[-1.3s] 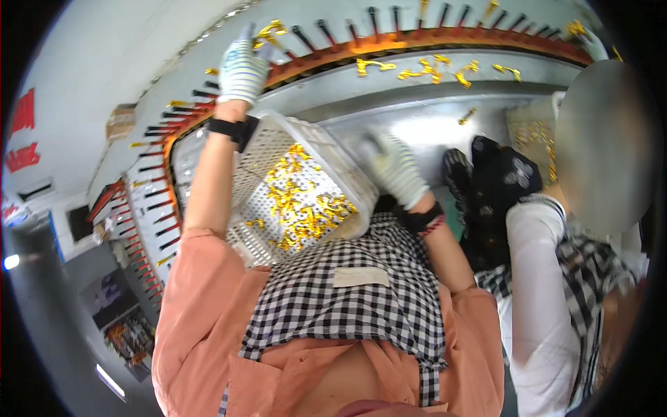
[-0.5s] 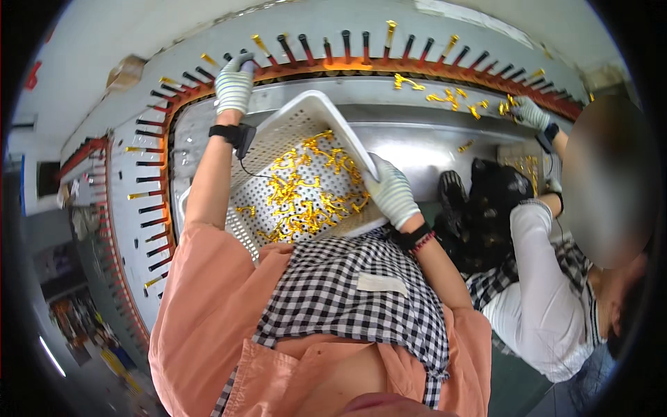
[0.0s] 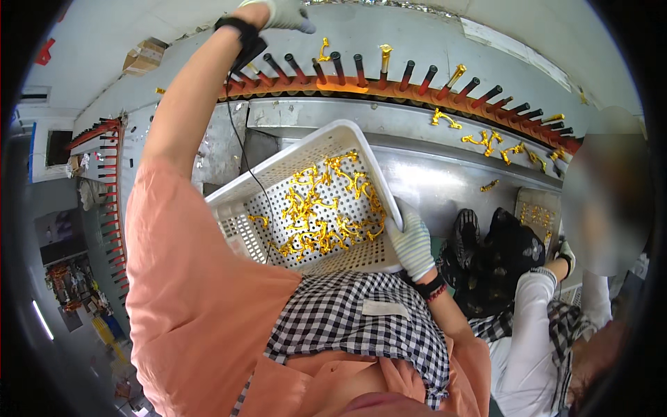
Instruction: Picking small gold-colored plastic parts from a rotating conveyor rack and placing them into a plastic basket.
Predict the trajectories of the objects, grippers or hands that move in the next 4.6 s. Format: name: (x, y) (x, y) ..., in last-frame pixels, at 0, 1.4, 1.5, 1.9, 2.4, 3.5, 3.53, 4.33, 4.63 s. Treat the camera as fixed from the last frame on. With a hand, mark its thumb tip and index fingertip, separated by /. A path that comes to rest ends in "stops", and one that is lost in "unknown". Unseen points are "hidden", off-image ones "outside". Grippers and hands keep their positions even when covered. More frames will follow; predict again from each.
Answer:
white perforated plastic basket: (307, 200) (292, 227) (292, 227) (292, 227) (292, 227) (283, 210) (281, 210) (269, 200) (266, 196)
gold plastic part: (324, 49) (324, 49) (324, 49) (324, 49) (324, 49) (324, 49) (324, 49) (215, 45) hidden
left hand: (312, 28)/(302, 20) (369, 268)/(392, 229) (319, 293)/(349, 281) (300, 176)/(318, 171) (321, 140)/(338, 141) (350, 198)/(346, 195) (348, 197)/(344, 193) (331, 164)/(330, 160) (335, 173)/(335, 166)

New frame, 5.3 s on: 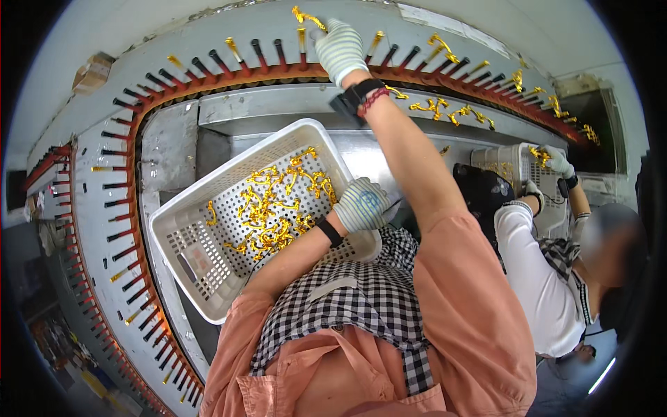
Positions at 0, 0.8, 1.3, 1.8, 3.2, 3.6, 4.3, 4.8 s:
white perforated plastic basket: (263, 214) (322, 224) (379, 222) (379, 222) (339, 219) stops
gold plastic part: (308, 18) (414, 89) (475, 159) (500, 169) hidden hidden hidden hidden
gold plastic part: hidden hidden hidden hidden (257, 54) (353, 122) hidden hidden
gold plastic part: hidden hidden hidden hidden (345, 34) (345, 34) (174, 78) (318, 91)
left hand: (394, 209)/(386, 202) (451, 231)/(452, 224) (432, 250)/(437, 229) (179, 84)/(192, 62) (227, 93)/(266, 63) (319, 126)/(316, 107) (181, 95)/(174, 87) (305, 114)/(300, 95)
right hand: (316, 30)/(320, 28) (408, 101)/(396, 80) (444, 142)/(448, 133) (468, 169)/(428, 129) (408, 215)/(400, 205) (407, 212)/(398, 201) stops

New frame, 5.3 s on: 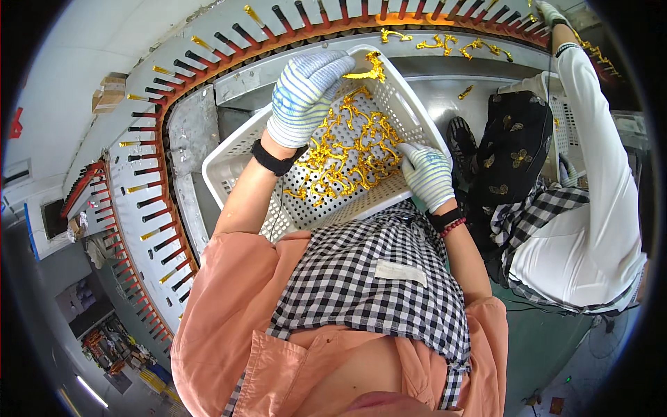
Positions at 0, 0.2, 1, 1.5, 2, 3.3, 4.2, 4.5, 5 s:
white perforated plastic basket: (331, 148) (334, 144) (333, 144) (364, 143) (338, 142) (323, 151) (326, 148) stops
gold plastic part: (367, 70) (383, 81) hidden hidden hidden hidden hidden hidden hidden
gold plastic part: hidden hidden hidden hidden hidden hidden (245, 6) (217, 9) (233, 23)
left hand: (341, 78)/(354, 63) (353, 89)/(368, 73) outside outside (272, 21)/(257, 5) (217, 20)/(209, 13) (282, 4)/outside (229, 18)/(224, 10) (238, 39)/(222, 22)

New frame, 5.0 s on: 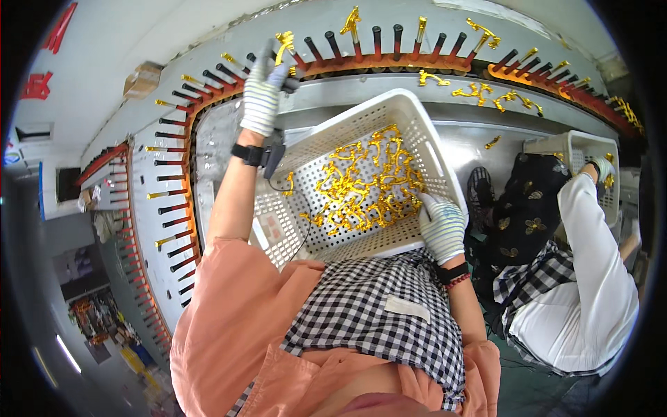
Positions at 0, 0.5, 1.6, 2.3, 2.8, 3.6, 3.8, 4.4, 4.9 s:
white perforated plastic basket: (354, 182) (350, 181) (393, 198) (393, 198) (393, 198) (365, 190) (360, 191) (376, 182) (404, 187)
gold plastic part: (351, 21) (294, 32) (402, 69) (425, 128) (348, 159) hidden hidden hidden hidden
gold plastic part: (483, 31) (483, 31) (470, 51) (474, 122) (442, 169) (438, 193) (427, 198) (455, 192) (479, 186)
left hand: (286, 64)/(272, 43) (303, 47)/(282, 31) (398, 78)/(401, 34) (403, 119)/(434, 102) (338, 156)/(353, 145) (344, 184)/(354, 175) (346, 186)/(354, 175) (327, 137)/(336, 125) (374, 78)/(373, 66)
right hand: (426, 209)/(423, 194) (422, 207)/(418, 195) (480, 71)/(467, 68) (477, 139)/(470, 129) (446, 179)/(448, 169) (442, 202)/(443, 193) (435, 206)/(434, 192) (436, 205)/(434, 196) (485, 171)/(476, 164)

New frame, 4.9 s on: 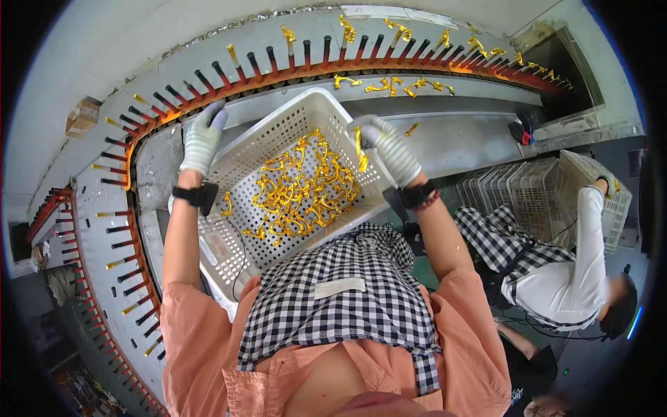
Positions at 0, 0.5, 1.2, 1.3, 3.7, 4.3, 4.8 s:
gold plastic part: (361, 149) (403, 71) (355, 137) (357, 141) hidden hidden hidden
gold plastic part: (397, 28) (397, 28) (320, 100) (323, 107) hidden hidden hidden
bunch of gold plastic parts: (347, 28) (347, 28) (249, 26) (251, 26) (116, 102) (145, 185) (176, 215)
bunch of gold plastic parts: hidden hidden hidden hidden (242, 40) (185, 44) (113, 111)
left hand: (225, 112)/(222, 101) (264, 39)/(241, 33) (237, 38)/(225, 33) (235, 40)/(224, 35) (123, 98)/(126, 102) (158, 171)/(161, 169) (180, 221)/(182, 218)
right hand: (363, 131)/(353, 129) (392, 34)/(401, 30) (322, 105)/(323, 93) (325, 111)/(325, 100) (311, 24)/(302, 12) (174, 56)/(192, 49) (116, 124)/(124, 113)

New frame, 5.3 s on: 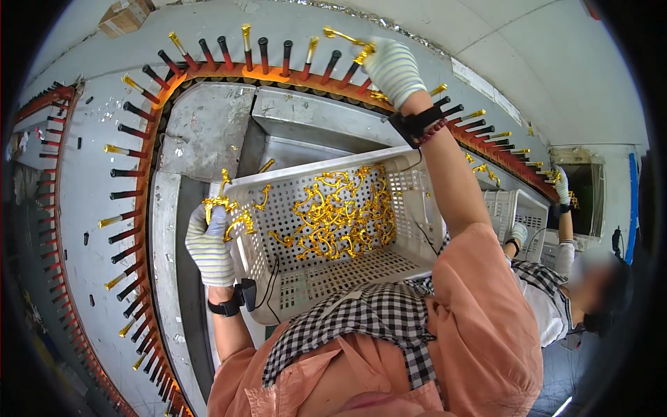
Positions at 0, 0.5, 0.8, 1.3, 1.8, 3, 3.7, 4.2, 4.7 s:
white perforated plastic basket: (328, 227) (328, 227) (328, 227) (328, 227) (328, 227) (284, 205) (300, 211) (322, 216) (339, 216)
bunch of gold plastic parts: (226, 205) (249, 204) (281, 197) (446, 190) (447, 194) (447, 194) (447, 194) hidden hidden
bunch of gold plastic parts: (354, 44) (339, 15) (432, 84) (455, 217) (458, 207) (458, 207) (458, 207) hidden hidden
left hand: (218, 207)/(219, 203) (241, 206)/(243, 205) (278, 194)/(275, 190) (447, 193)/(440, 178) (439, 172)/(433, 157) (206, 223)/(203, 218) (228, 227)/(223, 219) (262, 231)/(254, 227) (285, 234)/(277, 224)
right hand: (359, 53)/(355, 47) (323, 29)/(323, 42) (418, 95)/(409, 96) (439, 209)/(433, 210) (431, 206)/(432, 200) (423, 240)/(427, 237) (452, 220)/(447, 214) (361, 225)/(361, 223) (366, 226)/(372, 224)

